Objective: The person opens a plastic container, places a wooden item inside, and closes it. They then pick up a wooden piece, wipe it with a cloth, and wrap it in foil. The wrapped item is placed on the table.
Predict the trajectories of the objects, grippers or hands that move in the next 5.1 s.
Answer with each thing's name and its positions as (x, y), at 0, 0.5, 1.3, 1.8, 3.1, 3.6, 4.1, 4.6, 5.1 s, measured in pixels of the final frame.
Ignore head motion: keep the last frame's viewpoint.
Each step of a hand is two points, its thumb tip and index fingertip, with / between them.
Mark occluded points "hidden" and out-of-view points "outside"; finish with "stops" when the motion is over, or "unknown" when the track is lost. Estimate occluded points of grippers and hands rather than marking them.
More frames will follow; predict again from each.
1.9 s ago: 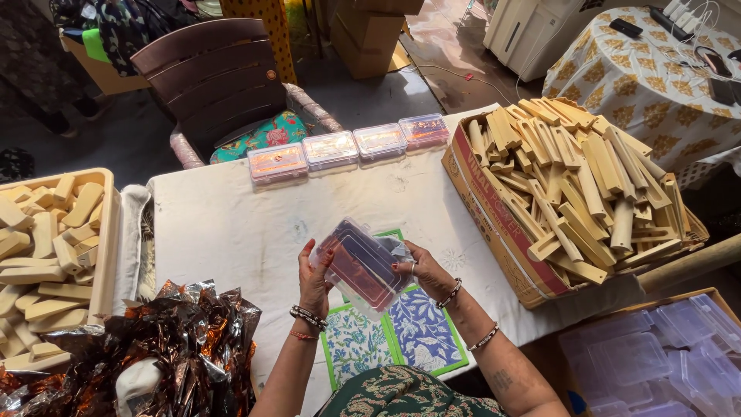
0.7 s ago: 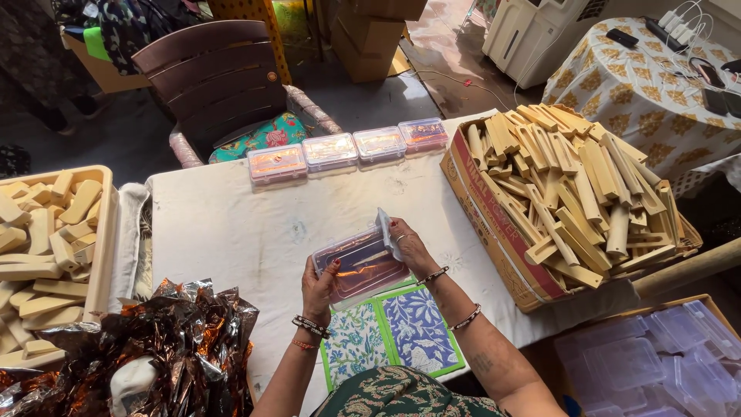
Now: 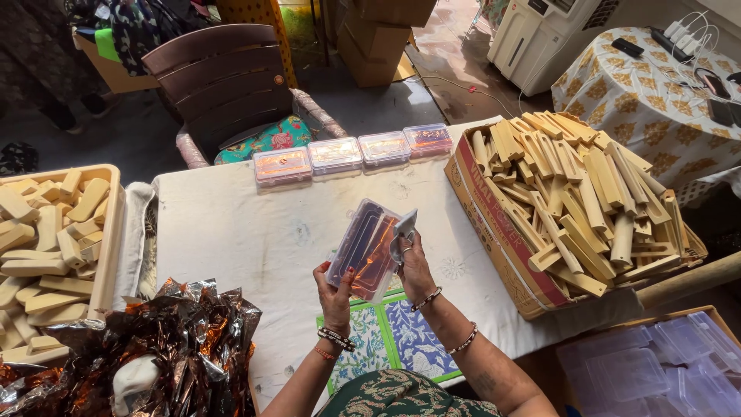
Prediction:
clear plastic box with copper foil contents: (366, 250) (393, 307) (352, 268) (352, 256) (257, 209) (220, 184) (226, 175) stops
white wiping cloth: (403, 233) (368, 267) (366, 235) (392, 249) (341, 286) (349, 295) (348, 303) (348, 297) (342, 283)
left hand: (349, 270)/(334, 262) (362, 289)/(361, 272) (337, 261)/(336, 254) (320, 256)/(324, 251) (246, 219)/(230, 235) (202, 196)/(193, 212) (209, 185)/(201, 199) (237, 196)/(220, 203) (319, 266)/(307, 256)
right hand: (405, 237)/(401, 227) (378, 276)/(364, 259) (366, 242)/(375, 214) (397, 244)/(386, 239) (338, 298)/(335, 275) (341, 304)/(340, 283) (343, 302)/(341, 292) (341, 303)/(340, 282) (340, 294)/(336, 273)

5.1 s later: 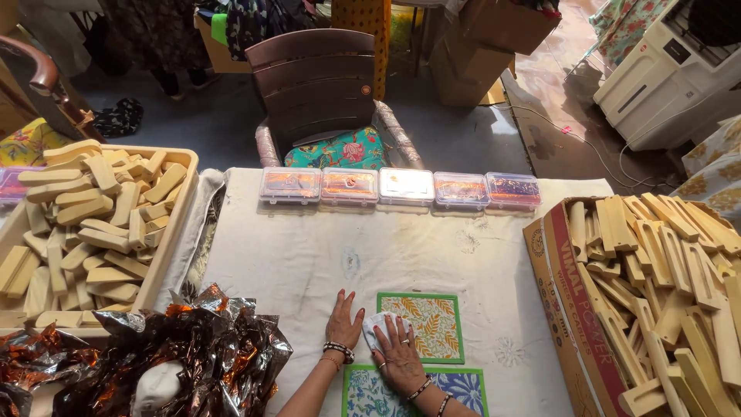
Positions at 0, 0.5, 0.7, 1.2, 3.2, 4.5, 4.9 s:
white wiping cloth: (379, 329) (400, 340) (407, 352) (409, 350) (418, 355) stops
left hand: (359, 308)/(349, 291) (355, 370)/(352, 337) (350, 370)/(346, 338) (353, 364)/(347, 332) (354, 378)/(347, 350) (360, 387)/(353, 355) (359, 385)/(350, 353)
right hand: (374, 351)/(375, 325) (405, 366)/(403, 346) (411, 382)/(412, 359) (423, 389)/(425, 373) outside unknown

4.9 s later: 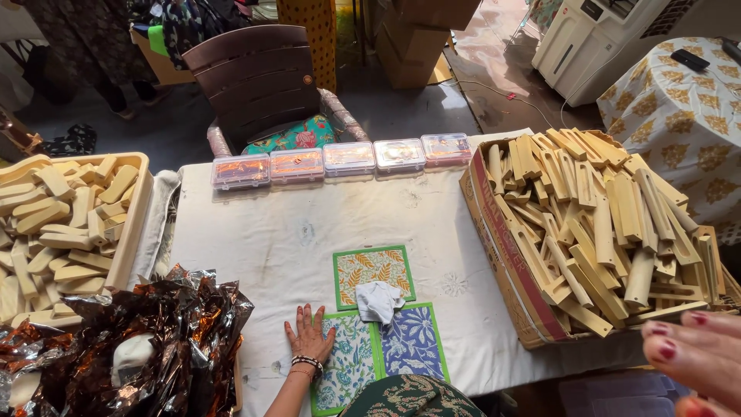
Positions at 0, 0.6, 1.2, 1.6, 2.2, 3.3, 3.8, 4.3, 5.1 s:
white wiping cloth: (379, 301) (379, 301) (379, 301) (379, 301) (379, 301) (379, 301) (379, 301) (379, 301) (396, 301)
left hand: (332, 331)/(320, 306) (335, 292)/(324, 273) (352, 263)/(340, 244) (354, 265)/(342, 247) (359, 262)/(344, 244) (356, 260)/(344, 242) (363, 309)/(362, 286) (352, 330)/(348, 307) (415, 304)/(413, 291)

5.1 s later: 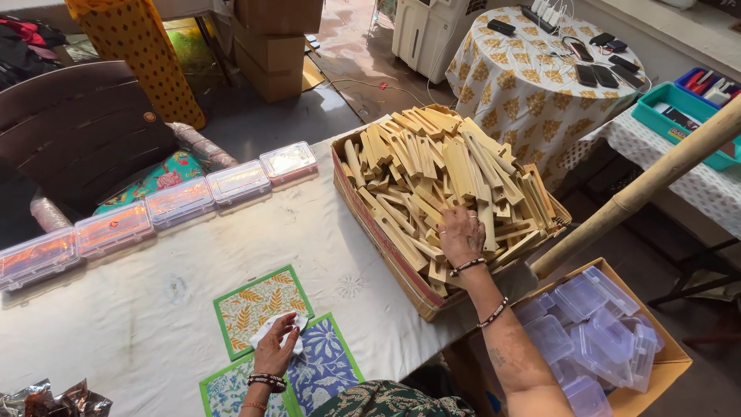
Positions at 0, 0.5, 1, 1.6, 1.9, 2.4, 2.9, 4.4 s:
white wiping cloth: (279, 331) (281, 330) (275, 331) (281, 347) (281, 347) (285, 345) (221, 317) (258, 245)
slotted wooden piece: hidden hidden (412, 211) (295, 293) (261, 324) (249, 352) (239, 290) (255, 292)
slotted wooden piece: hidden hidden (411, 216) (233, 352) (197, 375) (147, 368) stops
left hand: (296, 328)/(293, 315) (295, 330)/(292, 320) (293, 339)/(289, 329) (270, 349)/(235, 307) (242, 346)/(238, 338) (231, 356)/(234, 360) (225, 310)/(236, 304) (237, 303)/(255, 305)
right hand: (438, 225)/(445, 212) (430, 224)/(446, 209) (414, 228)/(430, 212) (312, 306)/(312, 282) (271, 316)/(270, 306) (300, 347)/(290, 341) (240, 324)/(231, 304) (267, 237)/(264, 246)

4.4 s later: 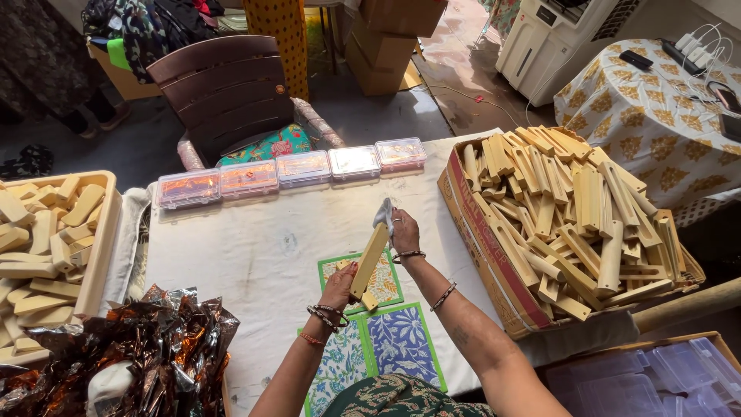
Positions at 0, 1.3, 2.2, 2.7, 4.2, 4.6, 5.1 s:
white wiping cloth: (384, 217) (350, 275) (371, 276) (388, 273) (377, 300) (392, 251) (385, 266)
slotted wooden piece: (369, 259) (383, 270) (359, 279) (367, 293) (358, 297) (351, 281) (370, 286)
left hand: (354, 264)/(366, 271) (366, 289)/(362, 279) (350, 295)/(345, 261) (355, 308)/(356, 285) (350, 303)/(353, 284) (344, 300)/(337, 283) (366, 303)/(357, 296)
right hand: (392, 212)/(385, 220) (364, 274)/(366, 260) (366, 286)/(366, 289) (390, 281)/(395, 285) (370, 305)/(370, 301) (389, 270)/(390, 263) (398, 260)/(397, 262)

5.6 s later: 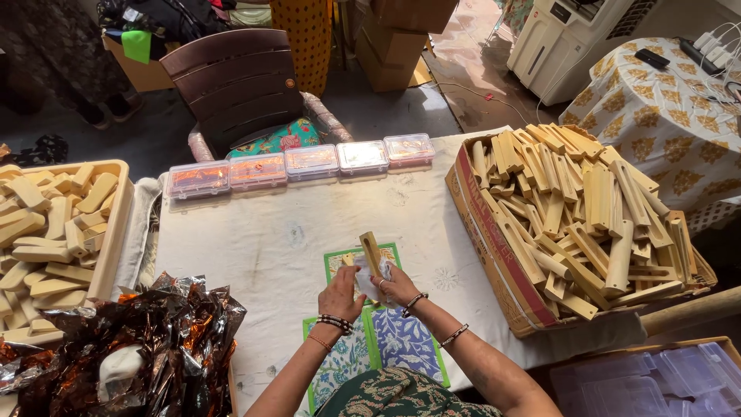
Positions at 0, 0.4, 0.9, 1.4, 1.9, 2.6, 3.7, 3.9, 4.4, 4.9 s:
white wiping cloth: (369, 279) (384, 285) (350, 271) (377, 289) (394, 291) (370, 300) (379, 298) (398, 288) (369, 300) (390, 274)
slotted wooden piece: (374, 259) (362, 286) (386, 258) (331, 267) (325, 264) (320, 269) stops
slotted wooden piece: (350, 263) (350, 263) (350, 263) (350, 263) (359, 283) (390, 279) (362, 311) (363, 304) (398, 282) (380, 272)
left hand: (371, 303)/(363, 275) (353, 297)/(352, 278) (374, 283)/(368, 285) (328, 273)/(331, 281) (351, 301)/(343, 269) (370, 286)/(376, 291) (363, 308)/(362, 293) (359, 307)/(350, 292) (378, 313)/(373, 302) (385, 306)/(367, 278)
right hand: (371, 275)/(373, 273) (374, 291)/(380, 288) (355, 286)/(356, 267) (374, 293)/(377, 273) (390, 295)/(392, 289) (366, 298)/(368, 288) (374, 317)/(380, 311) (389, 300)/(395, 298) (365, 298)/(367, 285) (398, 252)/(386, 263)

